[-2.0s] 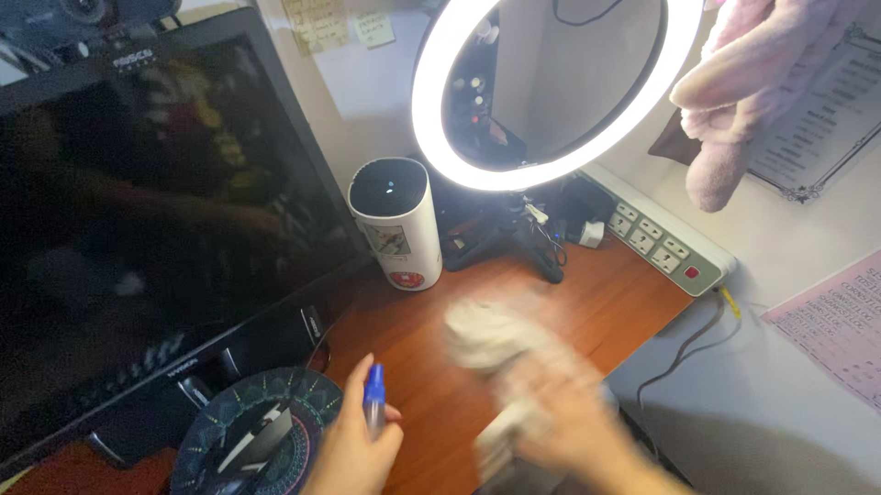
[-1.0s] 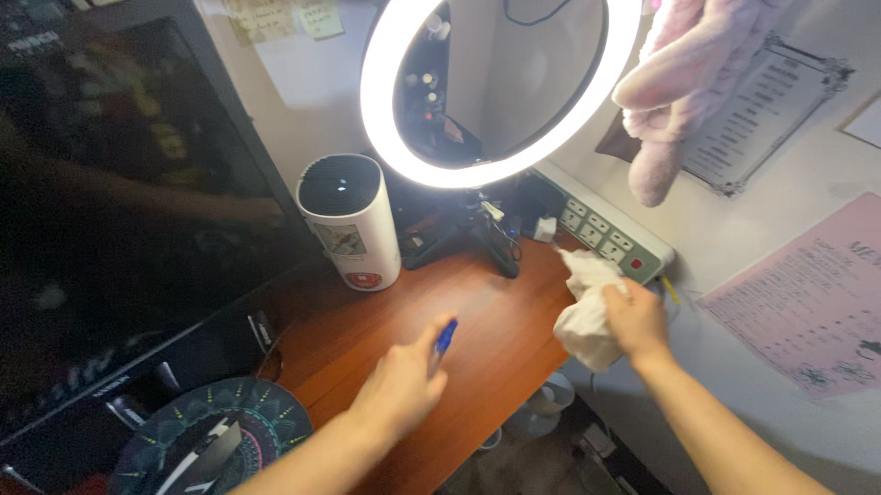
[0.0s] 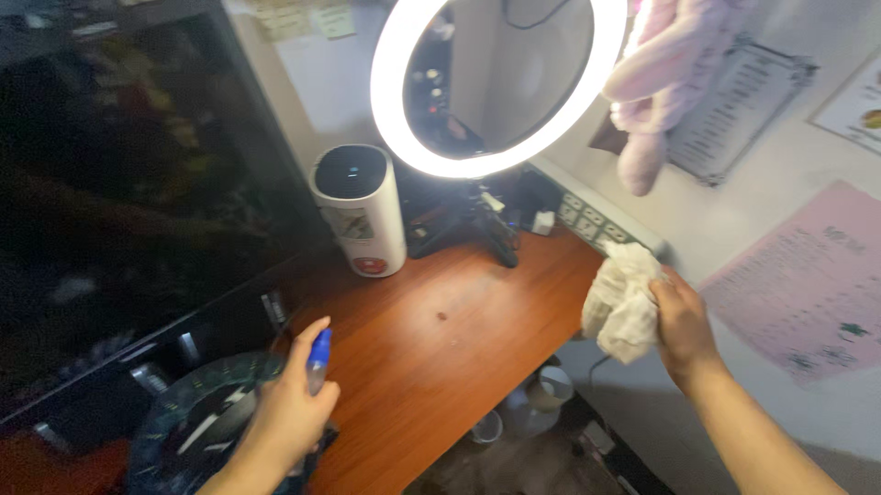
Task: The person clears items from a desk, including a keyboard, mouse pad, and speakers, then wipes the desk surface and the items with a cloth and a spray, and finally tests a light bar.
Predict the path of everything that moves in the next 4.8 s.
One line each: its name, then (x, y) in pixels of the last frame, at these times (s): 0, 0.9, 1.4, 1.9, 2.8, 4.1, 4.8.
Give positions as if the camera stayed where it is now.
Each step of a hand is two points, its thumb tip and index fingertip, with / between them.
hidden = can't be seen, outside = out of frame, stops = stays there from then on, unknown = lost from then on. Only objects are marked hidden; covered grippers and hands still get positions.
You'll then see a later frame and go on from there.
white cloth: (624, 302) (454, 286) (570, 292) (411, 454) (370, 447) (314, 341) (524, 301)
small spray bottle with blue cap: (317, 368) (280, 434) (265, 420) outside outside outside outside
black and silver mouse: (216, 419) (216, 419) (216, 419) (216, 419) (216, 419) (275, 409) (250, 383)
left hand: (330, 388)/(319, 322) (307, 459)/(296, 376) (300, 430)/(292, 372) (93, 488)/outside outside (273, 375)/(228, 358) (371, 175)/(326, 138)
right hand: (654, 283)/(632, 272) (399, 309)/(407, 270) (526, 316)/(541, 269) (486, 346)/(464, 339) (417, 398)/(378, 402) (313, 312)/(302, 321) (554, 269)/(520, 268)

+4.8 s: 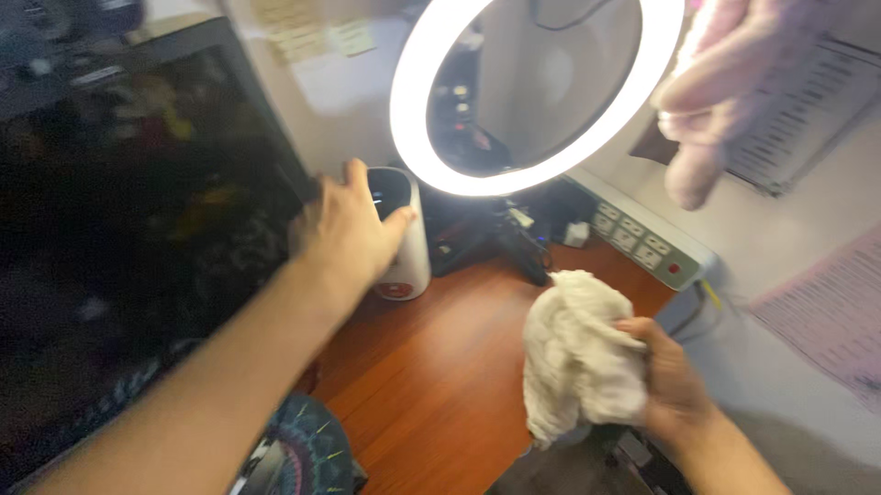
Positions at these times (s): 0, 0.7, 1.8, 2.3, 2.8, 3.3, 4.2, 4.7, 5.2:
white cloth: (581, 355) (540, 366) (418, 282) (417, 276) (445, 407) (524, 435) (640, 323) (510, 458) (615, 326)
white cylindrical router: (398, 237) (410, 282) (345, 346) (335, 347) (364, 314) (421, 277) (391, 254) stops
black and silver mouse: (264, 470) (264, 470) (264, 470) (264, 470) (264, 470) (264, 470) (264, 470) (264, 470) (295, 439)
left hand: (409, 215)/(358, 174) (421, 287)/(384, 201) (300, 401)/(319, 287) (283, 385)/(312, 274) (346, 314)/(336, 229) (446, 260)/(410, 196) (393, 294)/(382, 249) (180, 488)/(166, 468) (296, 488)/(253, 433)
right hand: (617, 320)/(574, 315) (534, 336)/(519, 331) (364, 298)/(365, 267) (364, 307)/(366, 276) (440, 434)/(403, 403) (510, 449)/(482, 432) (663, 291)/(637, 276) outside/(473, 483) (586, 315)/(592, 275)

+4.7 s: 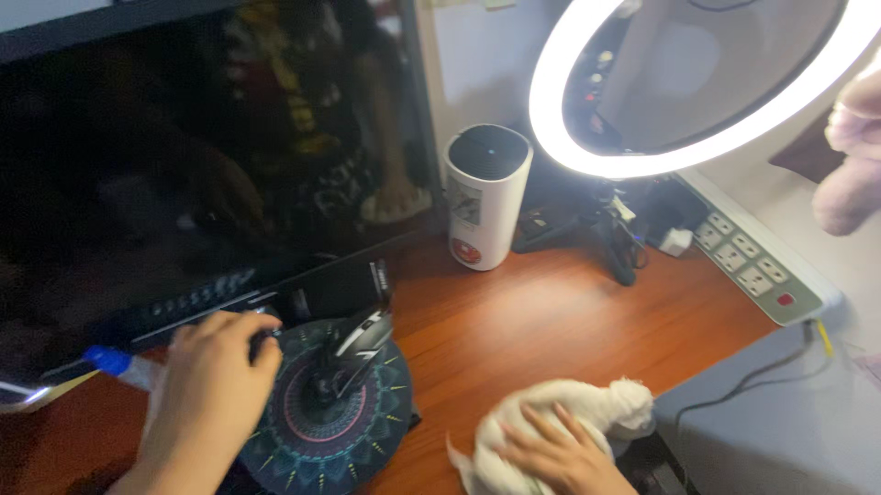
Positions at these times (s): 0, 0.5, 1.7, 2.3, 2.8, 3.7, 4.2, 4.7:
white cloth: (551, 429) (706, 327) (689, 297) (480, 309) (488, 366) (487, 331) (538, 373) (814, 304)
black and silver mouse: (354, 349) (364, 341) (459, 337) (464, 362) (458, 308) (461, 294) (513, 291) (554, 325)
left hand: (274, 342)/(264, 325) (360, 378)/(332, 323) (445, 288)/(475, 303) (456, 299)/(508, 310) (414, 277)/(475, 271) (417, 268)/(491, 288) (488, 252)/(520, 272) (557, 307)/(507, 300)
right hand: (537, 476)/(509, 439) (674, 307)/(692, 268) (665, 305)/(691, 276) (476, 319)/(481, 285) (503, 399)/(494, 358) (499, 386)/(493, 335) (554, 415)/(547, 366) (836, 286)/(814, 285)

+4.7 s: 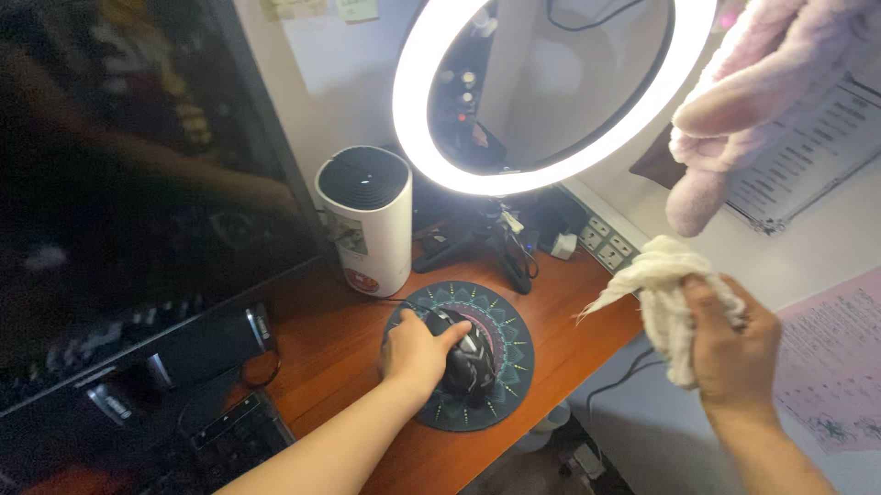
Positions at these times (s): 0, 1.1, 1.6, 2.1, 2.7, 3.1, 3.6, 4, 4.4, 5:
white cloth: (674, 300) (369, 440) outside outside outside outside outside outside outside outside
black keyboard: (220, 456) outside outside stops
ring light on tripod: (553, 66) (553, 66) (553, 66) (553, 66) (553, 66) (553, 66) (553, 66) (553, 66) (553, 66) (548, 131)
small black speaker: (62, 433) (62, 433) (62, 433) (62, 433) (62, 433) (62, 433) (62, 433) (62, 433) (62, 433) (90, 427)
left hand: (464, 329)/(416, 327) outside outside outside outside outside outside outside outside outside
right hand: (688, 283)/(672, 282) (311, 472)/(318, 468) outside outside outside outside outside outside outside (442, 240)/(462, 187)

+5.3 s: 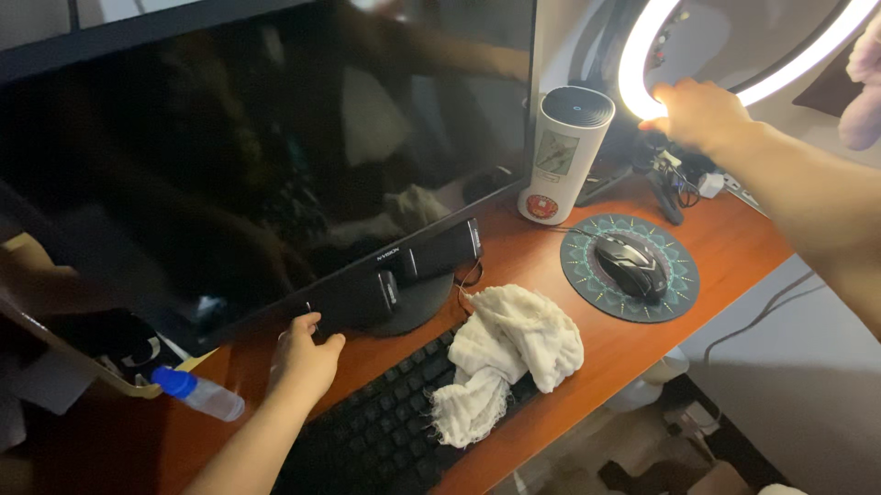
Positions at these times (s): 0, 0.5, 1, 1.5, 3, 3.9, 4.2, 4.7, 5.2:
white cloth: (505, 355) (505, 355) (505, 355) (470, 377) (405, 359) (341, 362) (349, 323) (392, 414) (309, 385)
ring light on tripod: (743, 33) (740, 37) (745, 49) (676, 115) stops
small black speaker: (351, 302) (353, 303) (354, 303) (340, 325) (343, 364) (307, 355) (335, 381) (302, 334) (294, 317)
left hand: (339, 337)/(312, 313) (339, 336)/(308, 316) (343, 331)/(288, 307) (310, 309)/(298, 315) (349, 377)/(335, 347) (301, 320)/(343, 323) (317, 336)/(340, 333) (253, 308)/(321, 306) (261, 324)/(330, 327)
right hand: (643, 129)/(661, 102) (633, 109)/(656, 93) (640, 124)/(674, 102) (480, 344)/(502, 301) (395, 332)/(404, 332) (335, 387)/(326, 326) (326, 294)/(327, 248) (392, 379)/(362, 360) (301, 468)/(274, 410)

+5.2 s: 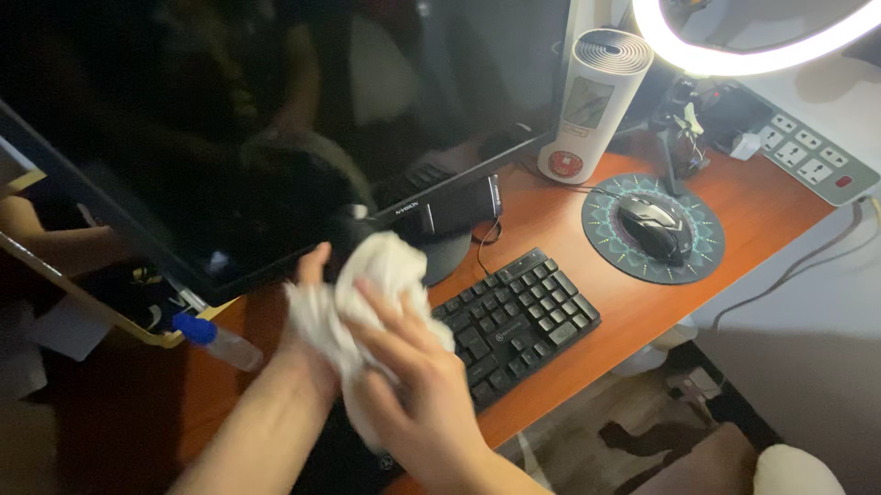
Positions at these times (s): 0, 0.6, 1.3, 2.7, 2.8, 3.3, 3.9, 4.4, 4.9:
white cloth: (366, 309) (374, 259) (650, 276) (649, 280) (656, 278) (600, 244) (433, 248) stops
small black speaker: (344, 247) (340, 252) (358, 267) (391, 291) (391, 291) (391, 291) (306, 298) (305, 300) (293, 293)
small black speaker: (463, 206) (463, 206) (463, 206) (516, 205) (530, 210) (508, 197) stops
left hand: (318, 248)/(379, 259) (330, 235)/(366, 237) (375, 299)/(340, 252) (522, 229)/(489, 205) (534, 227)/(503, 205) (487, 246)/(474, 216) (377, 311)/(371, 281) (382, 296)/(370, 303) (377, 292)/(371, 298)
right hand: (379, 371)/(352, 314) (381, 259)/(391, 233) (708, 237)/(653, 215) (694, 240)/(662, 235) (699, 239)/(669, 234) (641, 201)/(604, 197) (415, 226)/(428, 209) (374, 285)/(366, 249) (401, 296)/(409, 233)

